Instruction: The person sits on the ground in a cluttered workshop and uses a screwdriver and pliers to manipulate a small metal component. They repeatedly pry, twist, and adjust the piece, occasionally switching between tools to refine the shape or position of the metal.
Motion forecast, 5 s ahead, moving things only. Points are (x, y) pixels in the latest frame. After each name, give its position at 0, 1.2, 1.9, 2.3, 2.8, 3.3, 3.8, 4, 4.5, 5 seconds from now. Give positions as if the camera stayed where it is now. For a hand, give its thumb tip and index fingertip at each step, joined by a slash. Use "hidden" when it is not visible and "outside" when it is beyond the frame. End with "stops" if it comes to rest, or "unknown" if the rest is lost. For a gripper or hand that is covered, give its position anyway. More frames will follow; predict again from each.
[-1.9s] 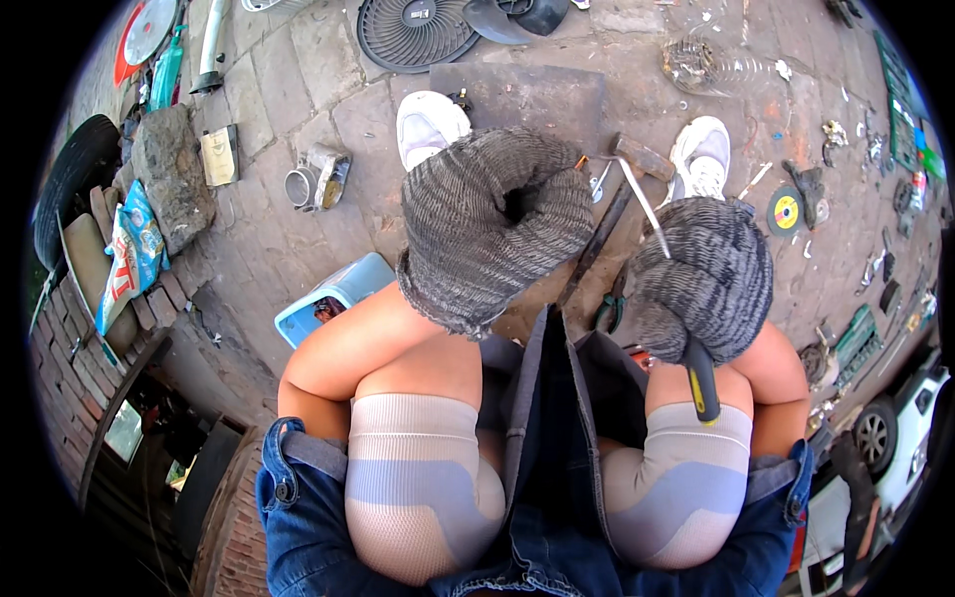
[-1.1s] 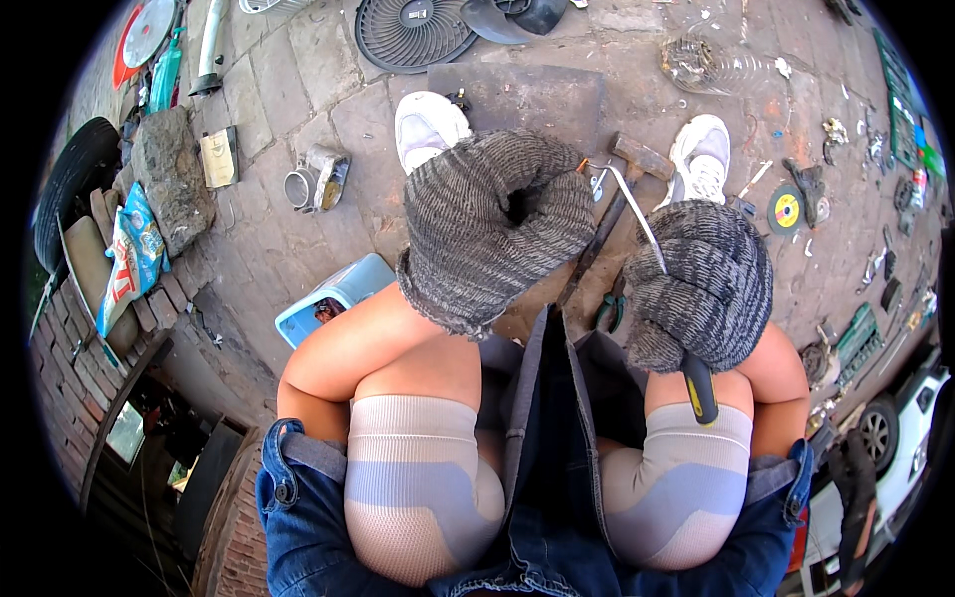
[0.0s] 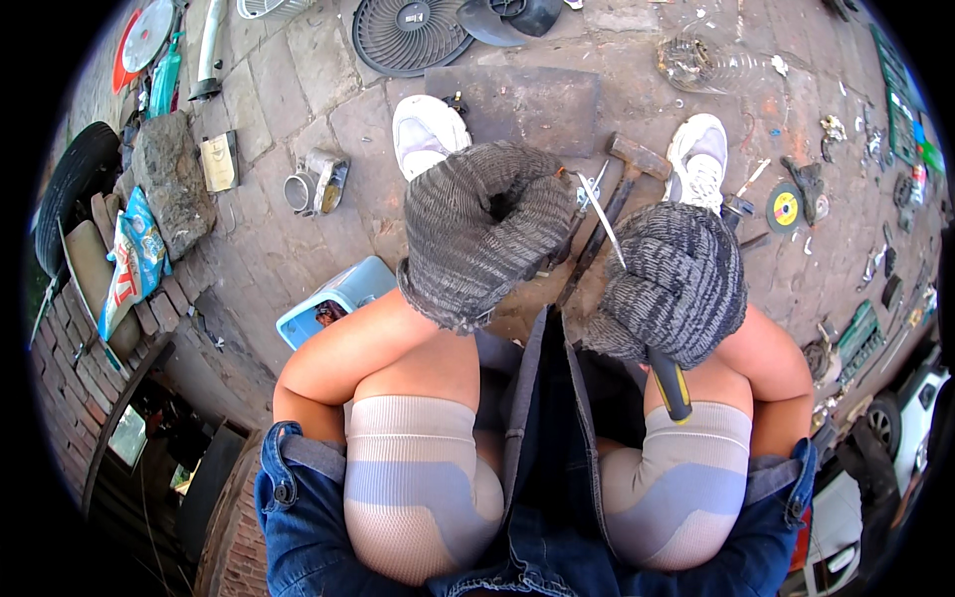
hooked screwdriver with black and yellow handle: (634, 296) (632, 290) (661, 271) (689, 260) (641, 277) (636, 271) (688, 209) (652, 270) (601, 274) (617, 272)
small brass fitting: (563, 172) (563, 161) (554, 165) (554, 166) (555, 158) (550, 160) (544, 169) (546, 154) (543, 155) (536, 151)
left hand: (567, 194)/(554, 175) (561, 181)/(558, 170) (556, 184)/(548, 172) (542, 180)/(541, 163) (554, 181)/(546, 159) (544, 180)/(535, 159) (541, 188)/(536, 166) (545, 178)/(538, 158) (543, 173)/(530, 158) (535, 169)/(526, 160)
right hand: (616, 308)/(605, 278) (615, 308)/(590, 287) (630, 274)/(601, 246) (621, 263)/(617, 234) (617, 295)/(604, 270) (612, 287)/(590, 268) (638, 221)/(632, 201) (622, 258)/(612, 230) (601, 293)/(582, 276) (615, 293)/(595, 272)

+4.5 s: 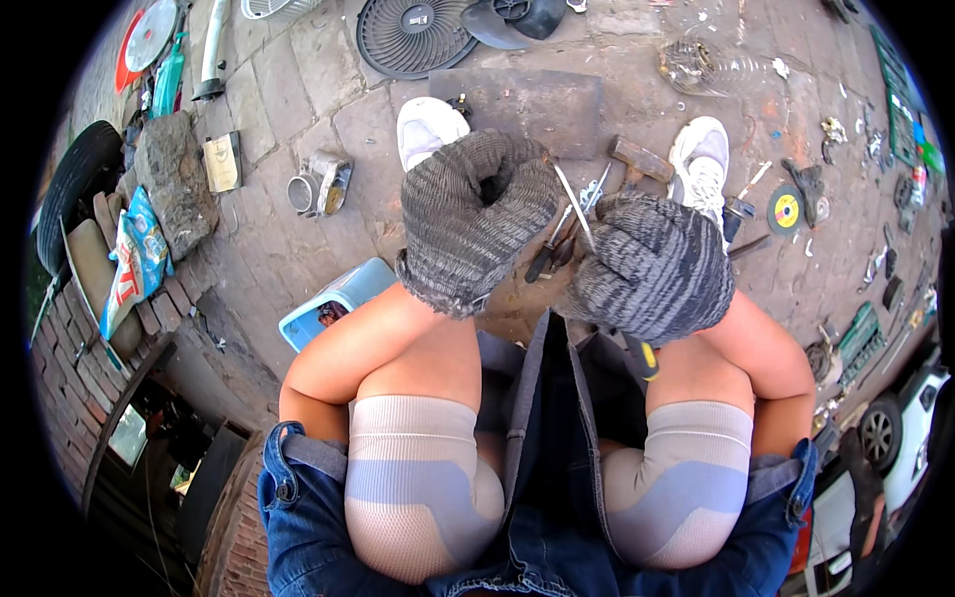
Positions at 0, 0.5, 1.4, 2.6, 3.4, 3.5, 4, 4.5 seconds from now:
hooked screwdriver with black and yellow handle: (604, 275) (621, 273) (660, 207) (642, 162) (649, 152) stops
long-nose pliers with green handles: (615, 303) (615, 303) (615, 303) (615, 303) (620, 302) (624, 301) (636, 281) (659, 241)
small brass fitting: (548, 158) (540, 154) hidden (582, 188) (551, 160) (549, 163) (544, 158) (560, 131)
left hand: (547, 176)/(534, 161) (539, 172)/(531, 163) (567, 216)/(578, 184) (562, 202)/(569, 187) (537, 169)/(541, 163) (535, 168)/(537, 164) (532, 173)/(537, 162) (551, 164)/(543, 125)
right hand: (604, 294)/(585, 277) (618, 295)/(599, 274) (607, 219)/(626, 172) (658, 152)/(644, 130) (691, 200)/(700, 190) (686, 196)/(695, 185) (707, 214)/(711, 190) (689, 303)/(676, 239)

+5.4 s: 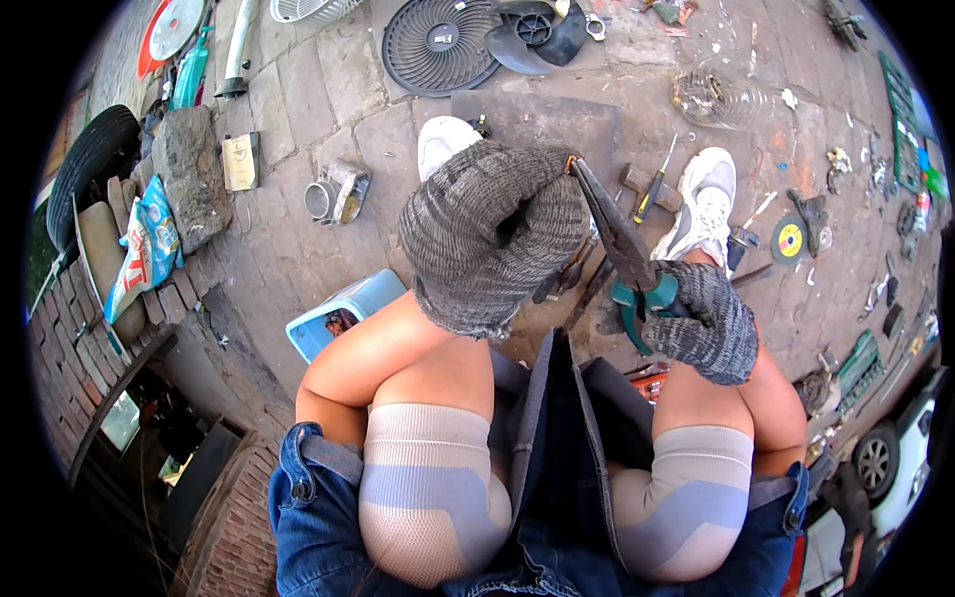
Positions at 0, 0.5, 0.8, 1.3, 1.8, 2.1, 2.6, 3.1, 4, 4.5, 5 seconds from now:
long-nose pliers with green handles: (636, 272) (642, 276) (643, 263) (770, 226) (788, 232) (789, 228) (738, 211) (731, 205) (684, 182) stops
small brass fitting: (570, 164) (560, 152) (576, 135) (725, 92) hidden hidden hidden hidden hidden hidden hidden
left hand: (575, 194)/(560, 152) (554, 176)/(546, 151) (567, 147)/(574, 140) (725, 87)/(703, 86) (711, 57)/(695, 61) (555, 70)/(540, 84) (525, 116)/(520, 103) (541, 125)/(535, 114) (635, 235)/(645, 206) (635, 229)/(646, 209) (628, 210)/(637, 200)
right hand: (645, 338)/(626, 296) (644, 330)/(637, 293) (666, 315)/(653, 283) (738, 258)/(732, 240) (751, 256)/(750, 249) (765, 254)/(744, 219) (724, 239)/(707, 215) (714, 238)/(700, 225) (655, 235)/(650, 214) (664, 236)/(660, 233) (652, 245)/(660, 230)

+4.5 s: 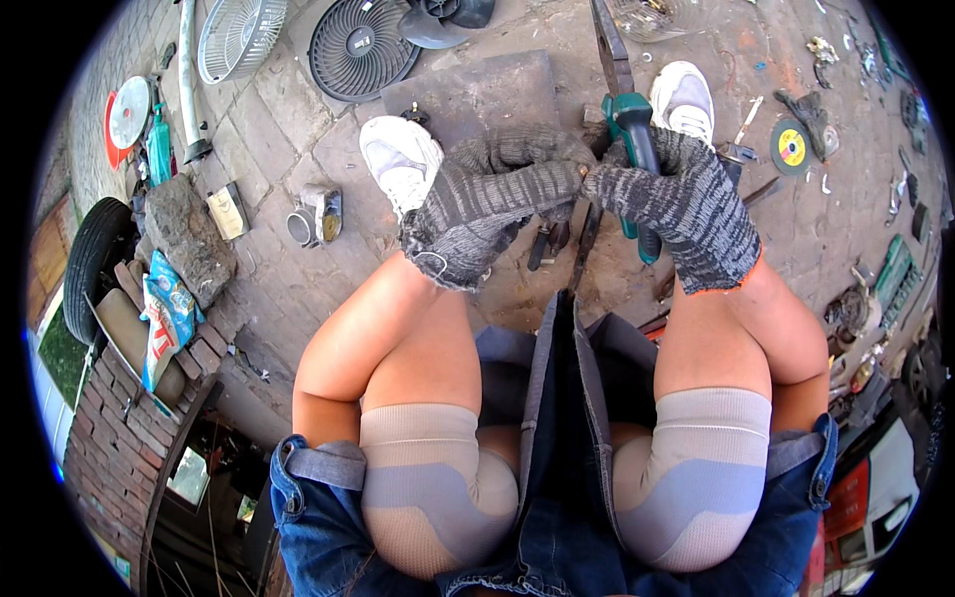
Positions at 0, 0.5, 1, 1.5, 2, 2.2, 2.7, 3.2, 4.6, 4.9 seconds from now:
long-nose pliers with green handles: (625, 107) (621, 114) (615, 182) (614, 195) (621, 186) (622, 183) (610, 192) (617, 196) (625, 183) (622, 184)
small brass fitting: (582, 170) (571, 154) (494, 109) (492, 126) (515, 98) (520, 98) (504, 113) (498, 113) (489, 126) (484, 123)
left hand: (563, 179)/(578, 152) (548, 160)/(567, 144) (478, 107)/(489, 104) (484, 134)/(481, 107) (479, 116)/(489, 95) (508, 128)/(503, 103) (502, 136)/(493, 112) (492, 128)/(491, 112) (486, 144)/(479, 131) (487, 142)/(471, 121)
right hand: (601, 178)/(604, 175) (593, 192)/(609, 170) (633, 235)/(637, 192) (634, 243)/(637, 203) (635, 253)/(625, 206) (634, 248)/(631, 214) (631, 253)/(629, 224) (631, 263)/(618, 211) (640, 224)/(633, 179) (638, 226)/(632, 185)

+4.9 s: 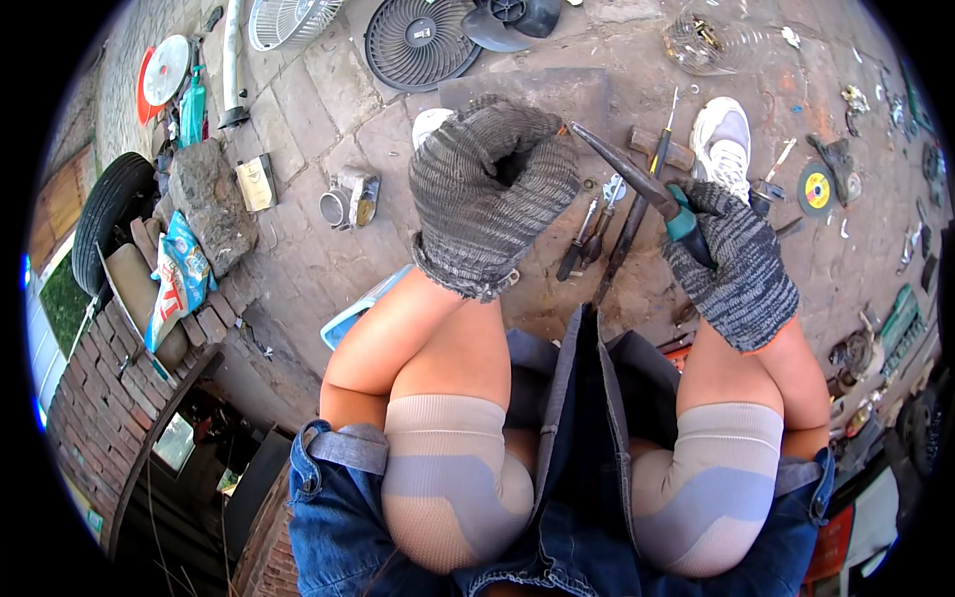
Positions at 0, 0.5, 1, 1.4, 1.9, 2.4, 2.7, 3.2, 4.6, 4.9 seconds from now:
long-nose pliers with green handles: (670, 207) (672, 200) (685, 201) (677, 207) (742, 180) (643, 227) (638, 215) (691, 191) (672, 206) (677, 202)
small brass fitting: (563, 131) (557, 140) (565, 132) (572, 132) (560, 138) (553, 130) (551, 129) (540, 118) (570, 115) (570, 116)
left hand: (563, 150)/(549, 127) (543, 141)/(544, 130) (549, 140)/(555, 128) (560, 148)/(563, 132) (557, 152)/(548, 133) (563, 152)/(545, 136) (558, 145)/(543, 141) (530, 129)/(535, 117) (536, 129)/(559, 124) (562, 128)/(568, 121)
right hand: (681, 248)/(680, 209) (695, 223)/(696, 189) (690, 234)/(689, 199) (687, 238)/(687, 205) (709, 213)/(716, 170) (649, 250)/(659, 215) (636, 260)/(649, 230) (676, 232)/(686, 204) (666, 241)/(675, 218) (679, 234)/(688, 205)

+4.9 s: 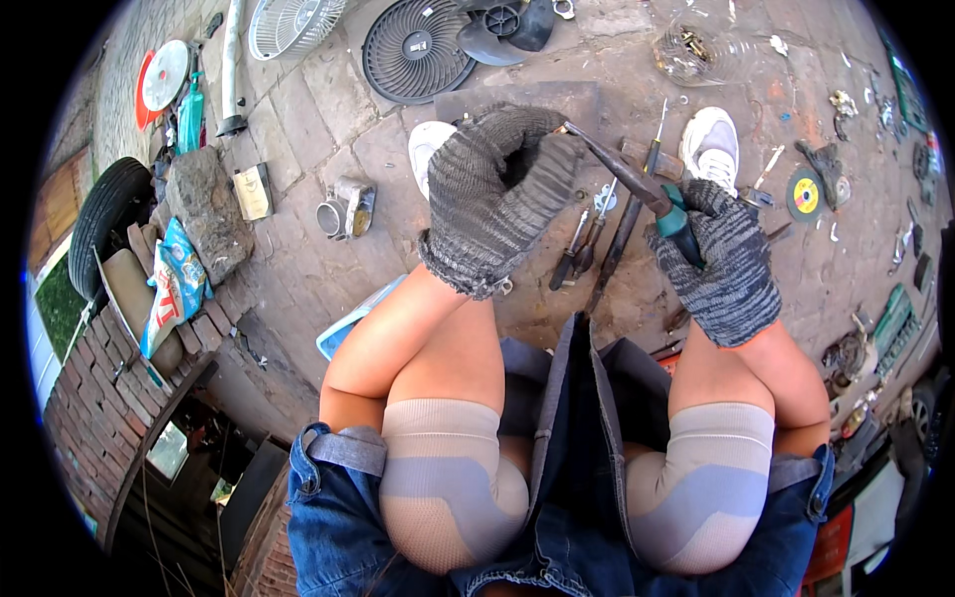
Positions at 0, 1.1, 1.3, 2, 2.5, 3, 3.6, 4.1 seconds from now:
long-nose pliers with green handles: (666, 210) (725, 135) (726, 132) (742, 146) (754, 152) (702, 161) (686, 165) (687, 158)
left hand: (555, 141)/(561, 134) (548, 170)/(538, 167) (545, 175)/(534, 172) (561, 173)/(555, 146) (487, 101)/(487, 84) (543, 144)/(537, 130) (558, 144)/(548, 134) (525, 130)/(518, 118)
right hand: (668, 241)/(676, 213) (726, 150)/(710, 140) (728, 147)/(712, 147) (698, 161)/(711, 160) (732, 179)/(723, 163) (689, 197)/(683, 177) (676, 203)/(674, 193) (674, 194)/(669, 184)

